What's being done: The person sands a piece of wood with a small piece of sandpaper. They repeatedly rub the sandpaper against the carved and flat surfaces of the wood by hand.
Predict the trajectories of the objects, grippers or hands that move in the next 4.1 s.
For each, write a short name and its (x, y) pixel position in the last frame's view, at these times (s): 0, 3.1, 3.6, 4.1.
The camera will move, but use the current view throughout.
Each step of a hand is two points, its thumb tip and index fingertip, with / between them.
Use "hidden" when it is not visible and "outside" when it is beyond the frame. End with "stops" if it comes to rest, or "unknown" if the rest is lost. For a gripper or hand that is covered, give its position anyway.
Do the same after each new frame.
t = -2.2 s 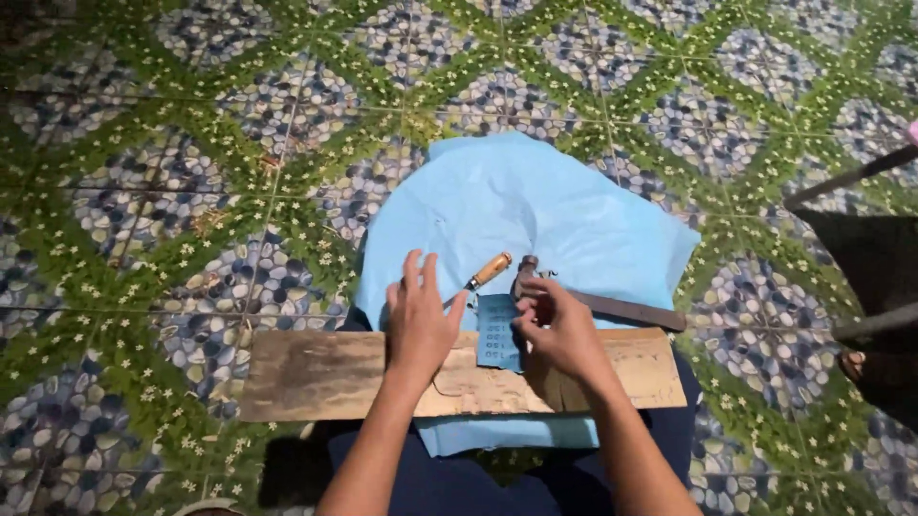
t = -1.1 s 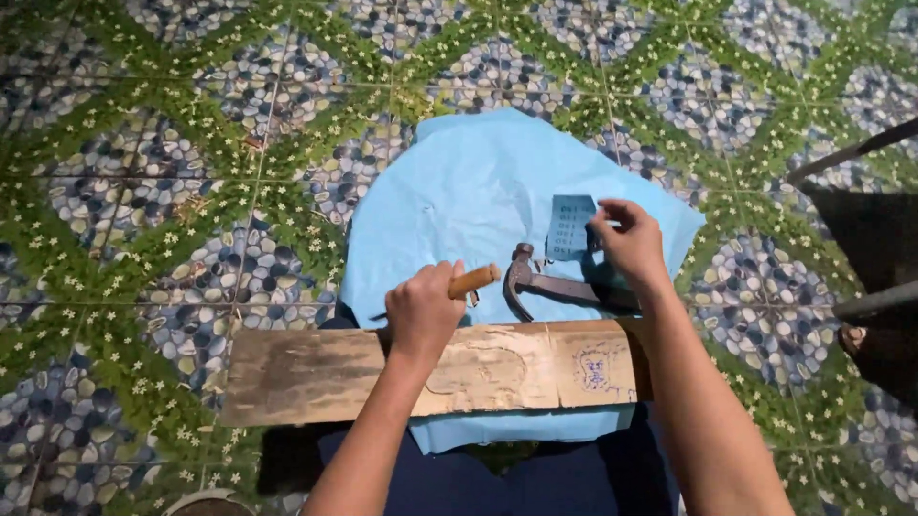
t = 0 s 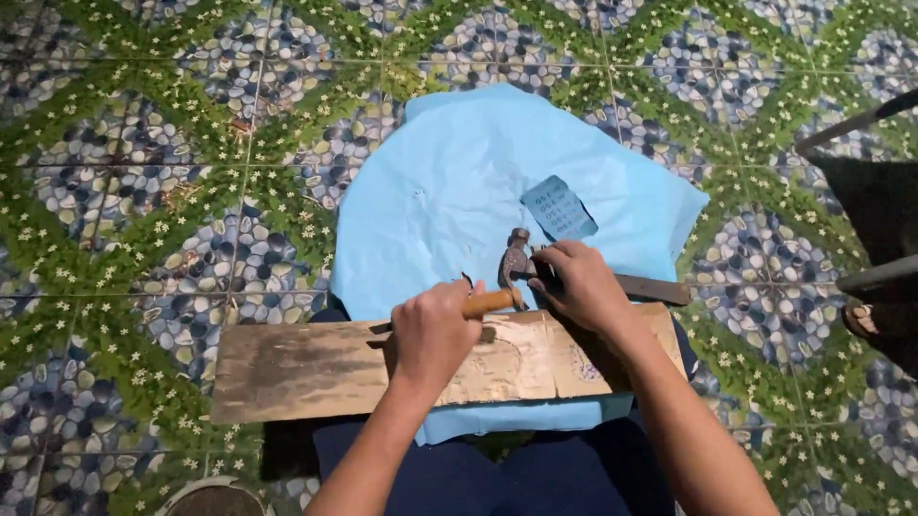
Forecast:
wooden-handled chisel: (448, 311) (392, 371) (390, 372) (394, 361)
claw hammer: (581, 280) (581, 374) stops
left hand: (481, 289)/(463, 314) (430, 384)/(450, 357) (429, 390)/(449, 358) (419, 386)/(430, 358)

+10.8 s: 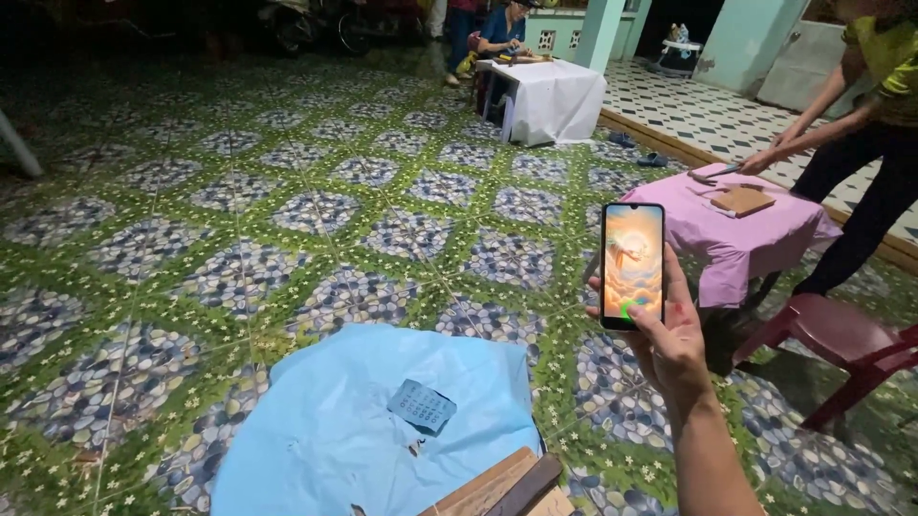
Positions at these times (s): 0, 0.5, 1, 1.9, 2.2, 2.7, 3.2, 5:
black smartphone: (633, 267) (642, 262) (600, 284) (539, 333) (557, 317) (558, 319) (556, 323) (570, 337)
right hand: (633, 307)/(670, 240) (643, 302)/(678, 236) (609, 332)/(622, 260) (542, 371)/(561, 309) (560, 358)/(579, 298) (562, 363)/(581, 299) (560, 364)/(579, 301) (571, 376)/(600, 314)

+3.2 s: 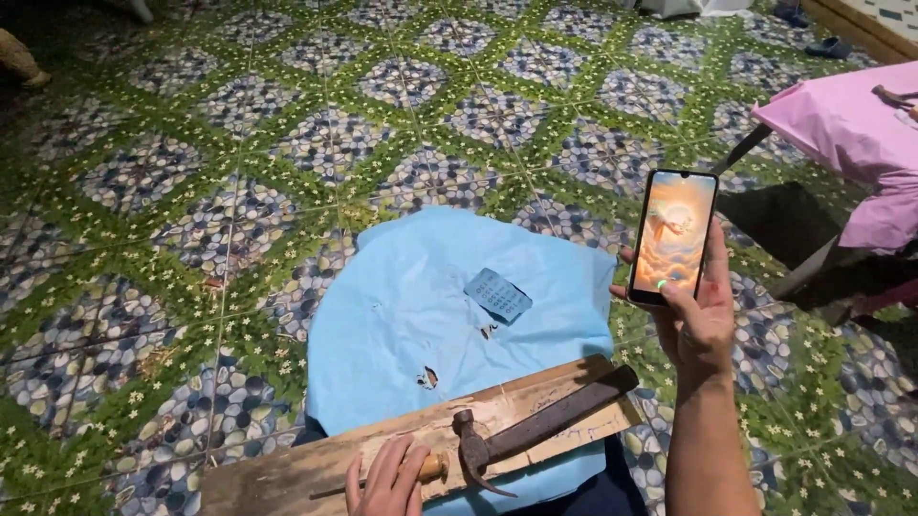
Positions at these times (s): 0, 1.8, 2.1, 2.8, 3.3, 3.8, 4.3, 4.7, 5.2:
wooden-handled chisel: (379, 480) hidden hidden (344, 461) stops
black smartphone: (673, 239) (685, 257) (667, 272) (517, 355) (526, 325) (547, 241) (560, 233) (564, 237) (564, 258)
right hand: (665, 287)/(711, 216) (675, 302)/(733, 237) (661, 321)/(705, 247) (539, 398)/(543, 325) (542, 370)/(536, 312) (579, 304)/(582, 264) (575, 286)/(575, 259) (573, 275)/(578, 263) (582, 306)/(609, 231)

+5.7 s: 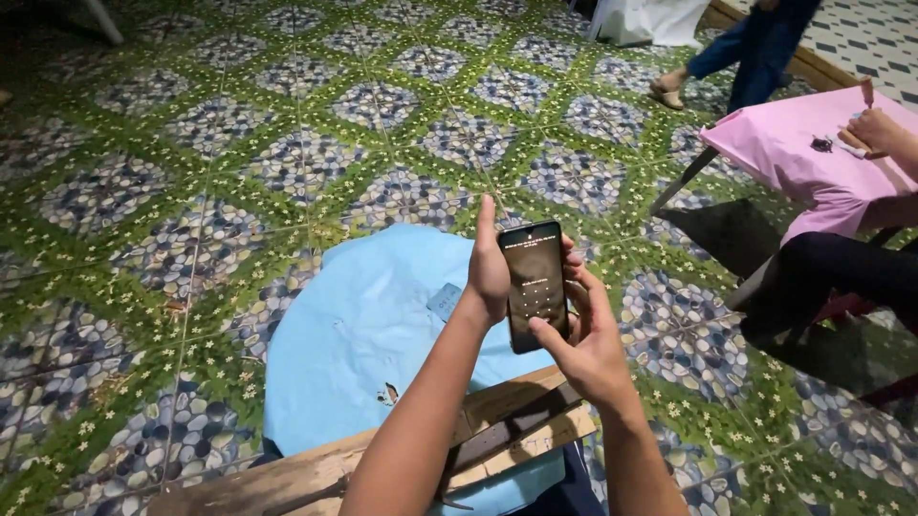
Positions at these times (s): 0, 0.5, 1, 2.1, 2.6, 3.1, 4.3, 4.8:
black smartphone: (535, 287) (531, 288) (531, 290) (529, 291) (530, 290) (524, 290) stops
left hand: (492, 198)/(583, 246) (483, 202)/(575, 246) (484, 203)/(575, 249) (483, 204)/(575, 249) (479, 203)/(571, 245) (471, 202)/(560, 243) stops
right hand: (532, 324)/(563, 265) (536, 313)/(561, 265) (525, 313)/(559, 268) (512, 309)/(553, 272) (575, 285)/(559, 269) (539, 348)/(562, 257) (545, 330)/(556, 261) (545, 330)/(554, 267)

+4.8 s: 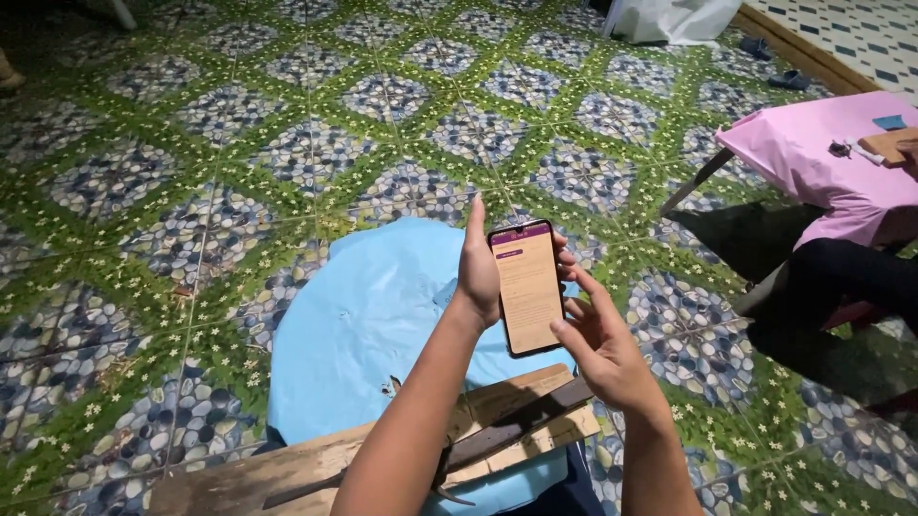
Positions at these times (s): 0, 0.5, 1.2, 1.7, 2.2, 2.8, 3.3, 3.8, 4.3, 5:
left hand: (477, 196)/(571, 242) (474, 195)/(568, 241) (477, 192)/(572, 239) (478, 193)/(573, 238) (479, 194)/(573, 241) (481, 195)/(573, 239) (498, 196)/(576, 237) (494, 200)/(565, 234) stops
right hand: (555, 328)/(566, 265) (548, 345)/(571, 253) (555, 344)/(579, 253) (550, 335)/(574, 253) (559, 336)/(575, 265) (557, 325)/(577, 254) (539, 294)/(581, 213) (527, 305)/(567, 216) (539, 288)/(565, 220) (536, 330)/(554, 224)

